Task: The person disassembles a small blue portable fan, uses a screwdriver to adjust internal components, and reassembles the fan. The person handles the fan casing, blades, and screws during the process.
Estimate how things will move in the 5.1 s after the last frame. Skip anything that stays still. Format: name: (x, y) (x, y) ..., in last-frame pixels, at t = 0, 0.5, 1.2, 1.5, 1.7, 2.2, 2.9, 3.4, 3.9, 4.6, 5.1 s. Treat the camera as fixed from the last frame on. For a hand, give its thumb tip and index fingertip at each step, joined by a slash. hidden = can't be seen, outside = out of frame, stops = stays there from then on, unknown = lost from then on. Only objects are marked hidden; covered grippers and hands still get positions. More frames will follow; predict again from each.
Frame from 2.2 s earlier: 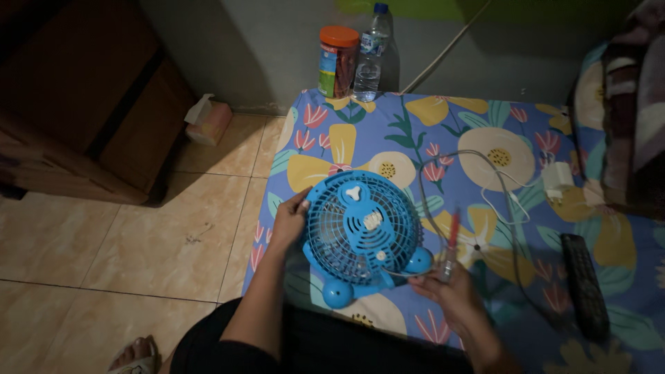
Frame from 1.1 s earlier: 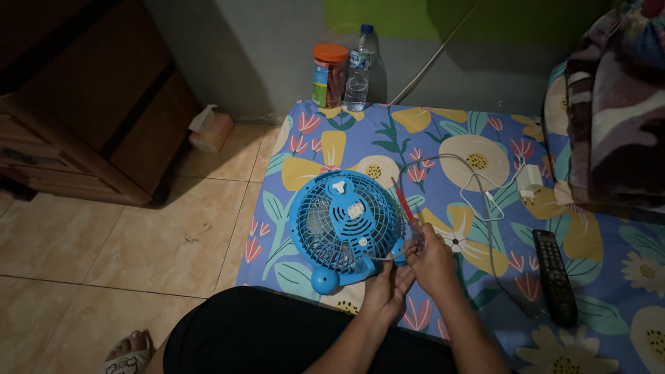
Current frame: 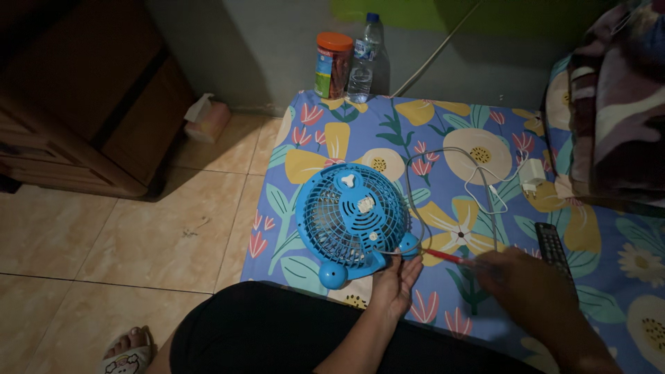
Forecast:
red screwdriver with clear handle: (457, 261) (415, 243) (403, 245) (411, 241) (415, 239) (412, 240) (414, 251) (417, 245) (416, 243) (421, 242) (421, 232)
left hand: (397, 250)/(403, 248) (395, 251)/(398, 247) (394, 253)/(400, 247) (395, 254)/(400, 247) (394, 254)/(401, 248) (395, 254)/(401, 249) (395, 256)/(399, 249) (397, 256)/(399, 250) (395, 256)/(401, 249) (429, 253)/(416, 249) (424, 252)/(415, 226)
right hand: (473, 272)/(475, 261) (435, 242)/(429, 231) (403, 229)/(416, 210) (415, 224)/(435, 226) (416, 216)/(444, 226) (410, 222)/(436, 228) (421, 240)/(425, 213) (412, 220)/(440, 235) (425, 244)/(433, 231) (413, 214)/(448, 243) (424, 237)/(427, 224)

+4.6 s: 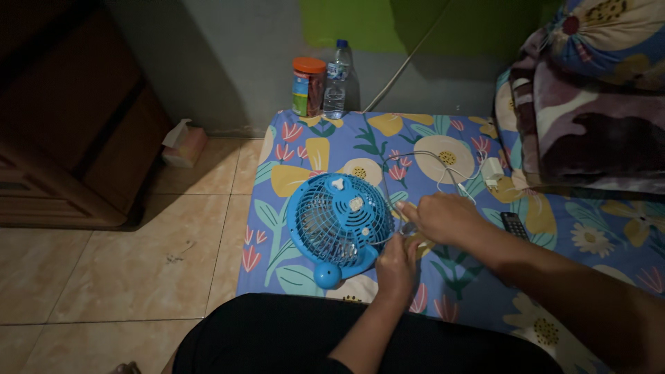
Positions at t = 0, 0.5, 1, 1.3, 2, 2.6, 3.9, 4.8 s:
red screwdriver with clear handle: (407, 230) (407, 221) (410, 222) (413, 222) (418, 218) (417, 216) (418, 227) (342, 267)
left hand: (414, 241)/(403, 239) (410, 241)/(400, 218) (412, 231)/(410, 221) (408, 236)/(407, 217) (414, 235)/(413, 224) (410, 234)/(409, 222) (296, 239)/(289, 230) (339, 295)/(324, 269)
right hand: (398, 206)/(431, 228) (409, 226)/(411, 214) (410, 223)/(417, 214) (406, 220)/(415, 214) (407, 223)/(410, 211) (407, 218)/(417, 217) (420, 214)/(448, 215) (346, 263)/(350, 253)

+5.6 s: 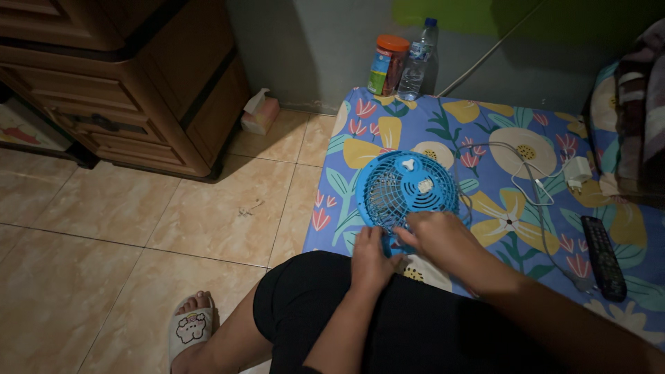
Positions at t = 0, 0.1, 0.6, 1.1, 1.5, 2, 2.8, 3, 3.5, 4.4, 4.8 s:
left hand: (404, 260)/(387, 232) (405, 250)/(394, 237) (394, 248)/(399, 240) (403, 248)/(405, 244) (403, 245)/(405, 238) (402, 244)/(407, 240) (403, 253)/(405, 241) (404, 247)/(405, 241) (402, 245)/(400, 239) (399, 244)/(401, 233) (367, 233)/(375, 225)
right hand: (396, 232)/(416, 232) (390, 227)/(416, 237) (397, 243)/(402, 231) (399, 246)/(398, 229) (388, 231)/(411, 234) (391, 233)/(418, 240) (399, 236)/(410, 231) (392, 232)/(419, 239) (392, 232)/(417, 238) (396, 231)/(422, 234) (409, 229)/(425, 228)

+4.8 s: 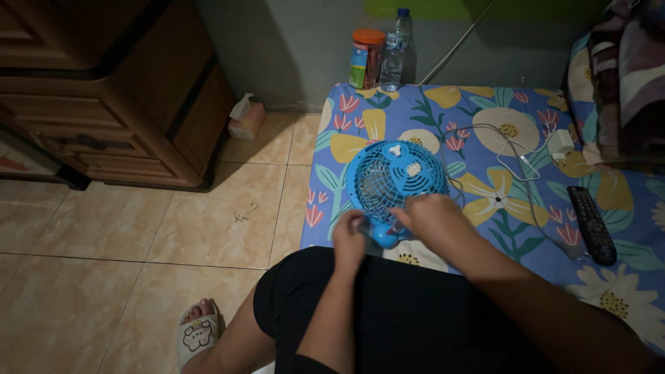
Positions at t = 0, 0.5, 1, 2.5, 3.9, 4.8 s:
small blue cartoon fan: (397, 188) (399, 190) (399, 181) (419, 236) (410, 227) (430, 203)
red screwdriver with clear handle: (396, 228) (530, 186) (492, 208) stops
left hand: (357, 227)/(365, 219) (390, 232)/(380, 233) (390, 231)/(379, 222) (360, 192)/(368, 182) (349, 198)/(366, 196) (369, 209)/(379, 215)
right hand: (395, 218)/(410, 216) (558, 212)/(549, 214) (456, 194)/(446, 203) (466, 206)/(456, 184) (461, 189)/(450, 184) (465, 169)/(462, 157)

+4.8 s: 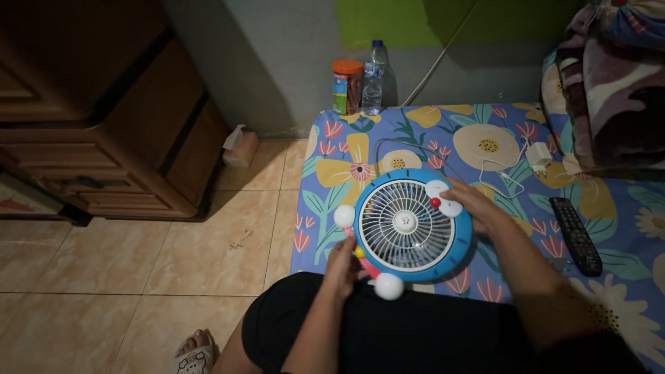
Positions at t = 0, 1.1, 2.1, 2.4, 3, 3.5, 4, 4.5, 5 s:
small blue cartoon fan: (410, 226) (393, 200) (402, 190) (403, 190) (403, 188) (399, 181) (404, 185) stops
left hand: (351, 235)/(362, 240) (353, 225)/(342, 214) (366, 219)/(352, 202) (365, 218)/(352, 201) (365, 216)/(351, 201) (367, 218)/(351, 198) (418, 234)/(393, 192) (415, 235)/(400, 191) (338, 245)/(319, 215)
right hand: (440, 193)/(440, 179) (390, 176)/(376, 131) (454, 212)/(449, 202) (452, 212)/(451, 204) (452, 211)/(453, 203) (441, 213)/(448, 198) (419, 219)/(442, 182) (413, 227)/(422, 196) (463, 237)/(467, 232)

